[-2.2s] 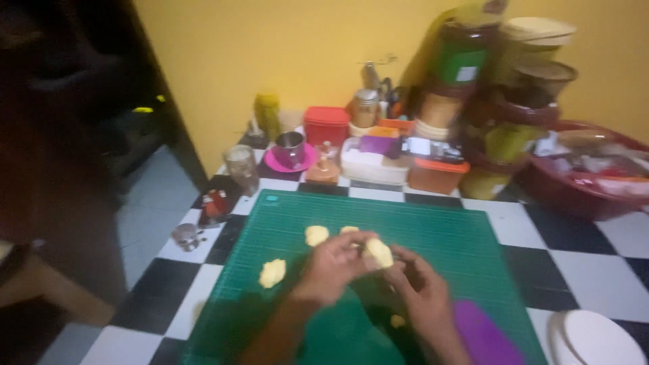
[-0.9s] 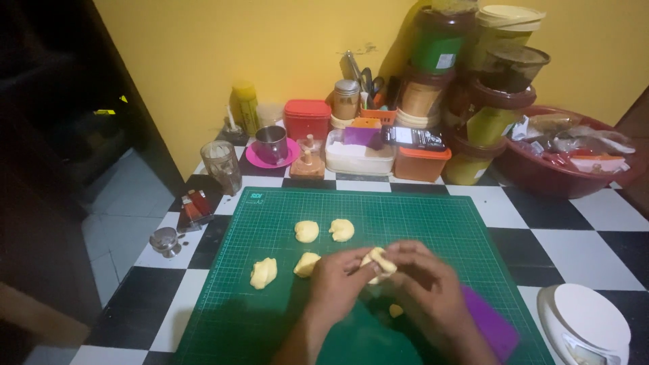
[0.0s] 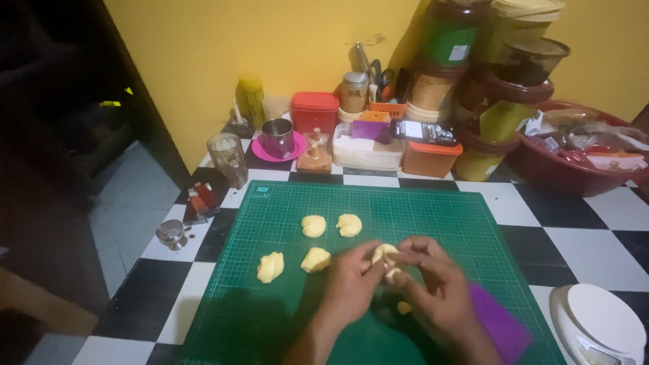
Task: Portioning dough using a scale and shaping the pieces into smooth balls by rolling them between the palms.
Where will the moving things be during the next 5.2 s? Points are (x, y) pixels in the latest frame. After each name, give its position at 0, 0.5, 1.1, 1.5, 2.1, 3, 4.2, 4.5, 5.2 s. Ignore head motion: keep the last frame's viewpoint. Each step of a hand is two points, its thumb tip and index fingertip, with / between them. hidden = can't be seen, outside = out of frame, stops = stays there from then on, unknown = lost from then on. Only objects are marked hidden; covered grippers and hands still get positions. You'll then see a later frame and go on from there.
pale yellow dough piece: (386, 260) (390, 259) (402, 278) (407, 270) (416, 269) (407, 267) (397, 267) (400, 274) (390, 257)
left hand: (395, 262)/(387, 240) (385, 257)/(386, 248) (396, 273)/(412, 284) (412, 293)/(421, 261) (404, 275)/(412, 261) (397, 262)/(406, 255) (399, 259)/(401, 249) (397, 265)/(410, 247) (380, 247)/(404, 262)
right hand: (398, 269)/(391, 256) (394, 270)/(398, 266) (408, 262)/(397, 263) (415, 255)/(406, 235) (430, 250)/(420, 236) (419, 250)/(397, 240) (406, 258)/(391, 243) (408, 259)/(449, 220) (380, 279)/(419, 220)

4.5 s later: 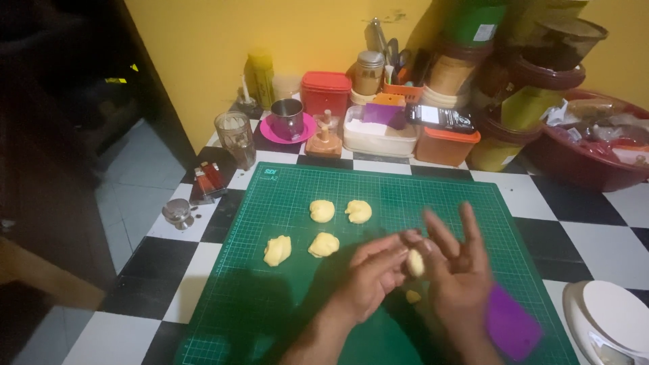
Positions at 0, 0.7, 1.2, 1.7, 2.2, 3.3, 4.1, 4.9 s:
pale yellow dough piece: (415, 263) (405, 245) (413, 256) outside (626, 302) (631, 304) stops
tiny dough scrap: (413, 296) (413, 296) (413, 296) (413, 296) (414, 300) (414, 295) (646, 296) (646, 296)
left hand: (412, 253)/(426, 235) (394, 234)/(418, 251) (402, 246)/(425, 254) (426, 311)/(427, 287) (416, 305)/(420, 302) (419, 308)/(424, 288) (425, 310)/(443, 290) (432, 311)/(434, 299)
right hand: (424, 247)/(469, 209) (393, 267)/(438, 207) (419, 269)/(444, 214) (640, 317)/outside (624, 307)/outside (491, 341)/(483, 312) (492, 335)/(473, 313) outside

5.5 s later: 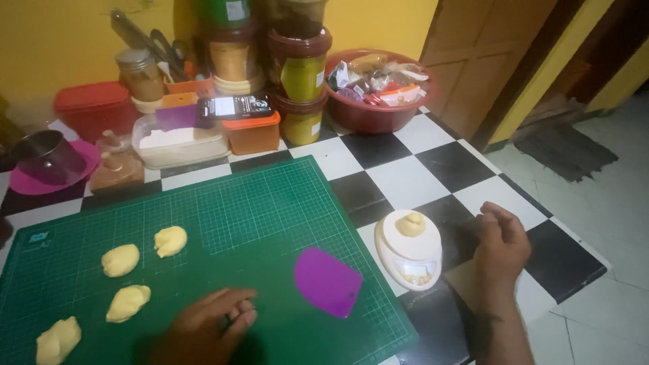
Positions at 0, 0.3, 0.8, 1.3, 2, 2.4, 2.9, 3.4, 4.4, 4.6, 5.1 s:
pale yellow dough piece: (411, 226) (411, 226) (410, 226) (311, 279) (280, 321) (228, 307) (217, 291) (219, 274) (240, 285) (241, 279) (247, 281)
left hand: (253, 317)/(259, 291) (249, 317)/(257, 292) (251, 315)/(260, 292) (228, 308)/(237, 282) (203, 299)/(210, 275) (184, 297)/(198, 269) (208, 298)/(210, 288) (197, 280)/(215, 268) (188, 296)/(231, 288) (217, 292)/(236, 267) (219, 296)/(240, 275)
right hand: (488, 217)/(482, 206) (487, 217)/(481, 206) (427, 228)/(434, 205) (311, 285)/(307, 266) (274, 330)/(256, 315) (208, 327)/(197, 326) (238, 254)/(237, 251) (219, 291)/(210, 270) (234, 279)/(226, 271) (227, 290)/(210, 277) (227, 293)/(243, 231)

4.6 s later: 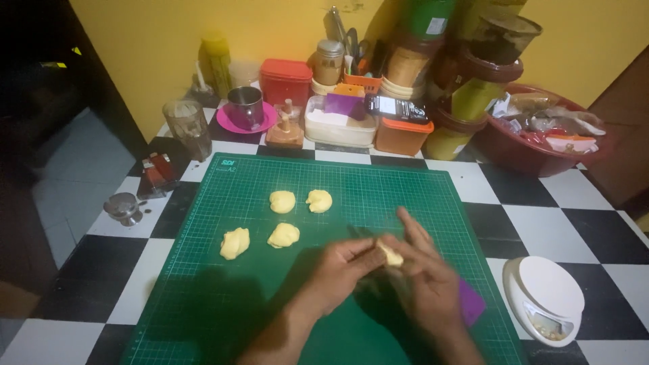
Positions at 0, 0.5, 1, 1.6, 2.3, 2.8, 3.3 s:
pale yellow dough piece: (390, 254) (393, 258) (395, 261) (389, 265) (388, 270) (390, 269) (375, 244)
left hand: (385, 255)/(394, 242) (391, 258)/(400, 250) (383, 254)/(392, 245) (385, 256)/(395, 253) (387, 256)/(391, 241) (387, 254)/(395, 243) (359, 228)/(389, 245)
right hand: (395, 257)/(382, 240) (403, 259)/(417, 215) (408, 262)/(443, 210) (399, 255)/(375, 238) (386, 270)/(406, 216) (408, 258)/(430, 210) (382, 276)/(421, 218)

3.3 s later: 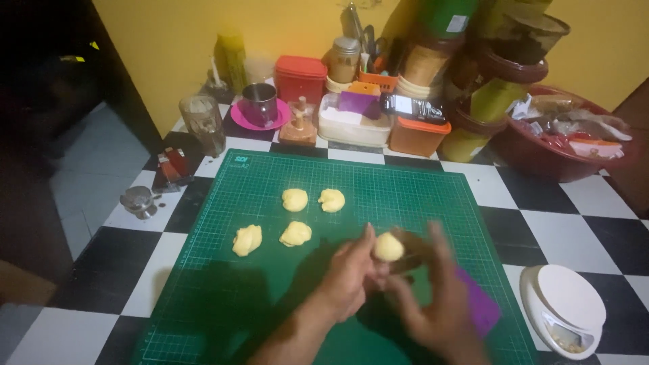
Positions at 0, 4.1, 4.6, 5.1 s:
pale yellow dough piece: (294, 200) (294, 200) (294, 200) (313, 206)
right hand: (395, 279)/(438, 221) (364, 190)/(361, 173) (414, 245)/(407, 219) (395, 248)/(390, 225)

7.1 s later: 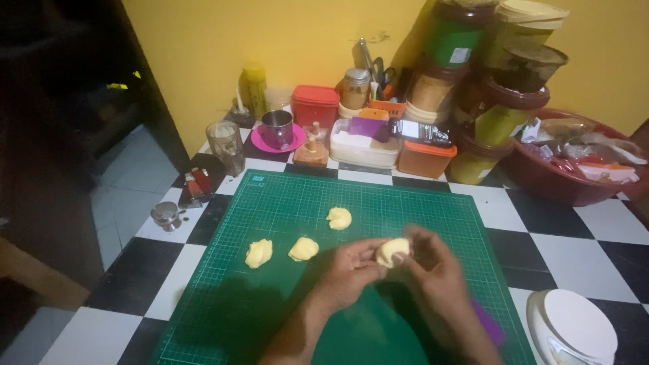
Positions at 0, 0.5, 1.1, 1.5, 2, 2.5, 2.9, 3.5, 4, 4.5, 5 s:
pale yellow dough piece: (392, 251) (398, 246) (404, 262) (405, 272) (409, 261) (403, 262) (401, 258) (394, 250) (396, 257) (404, 260) (390, 251)
left hand: (387, 265)/(393, 243) (393, 263)/(395, 233) (393, 261)/(403, 265) (397, 254)/(405, 264) (395, 255)/(407, 259) (393, 252)/(404, 251) (389, 249)/(397, 239) (393, 249)/(397, 239) (387, 247)/(395, 239) (391, 250)/(405, 250) (378, 241)/(403, 259)
right hand: (398, 256)/(398, 243) (399, 253)/(406, 245) (412, 247)/(398, 238) (410, 245)/(410, 218) (415, 242)/(411, 233) (406, 249)/(410, 225) (407, 248)/(428, 214) (401, 250)/(389, 228) (405, 245)/(430, 213) (418, 251)/(434, 204) (380, 273)/(414, 210)

